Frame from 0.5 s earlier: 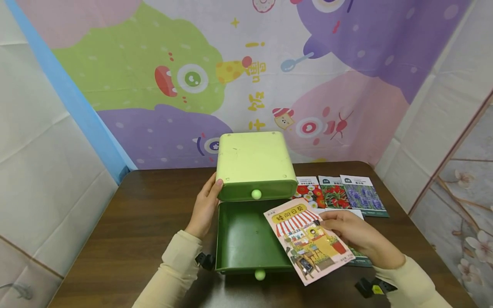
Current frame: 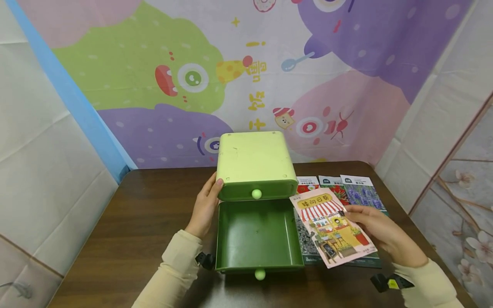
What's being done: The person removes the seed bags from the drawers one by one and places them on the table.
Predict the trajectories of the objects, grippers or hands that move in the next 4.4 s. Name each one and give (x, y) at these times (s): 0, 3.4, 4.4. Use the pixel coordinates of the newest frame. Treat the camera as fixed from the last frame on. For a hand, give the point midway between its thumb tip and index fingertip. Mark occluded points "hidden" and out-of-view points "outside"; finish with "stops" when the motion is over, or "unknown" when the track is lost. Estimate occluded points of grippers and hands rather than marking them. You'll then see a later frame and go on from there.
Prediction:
pink illustrated seed bag: (333, 227) hidden (381, 236)

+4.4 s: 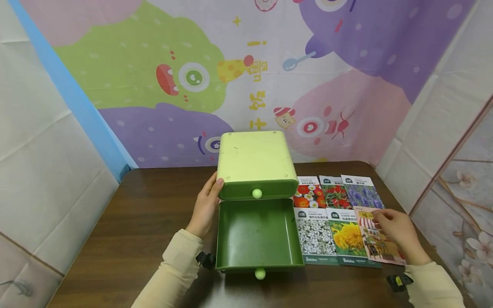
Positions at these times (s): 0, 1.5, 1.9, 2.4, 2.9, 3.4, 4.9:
right hand: (365, 209) (277, 245) (269, 257) (260, 276) (258, 282) (259, 282) (254, 263)

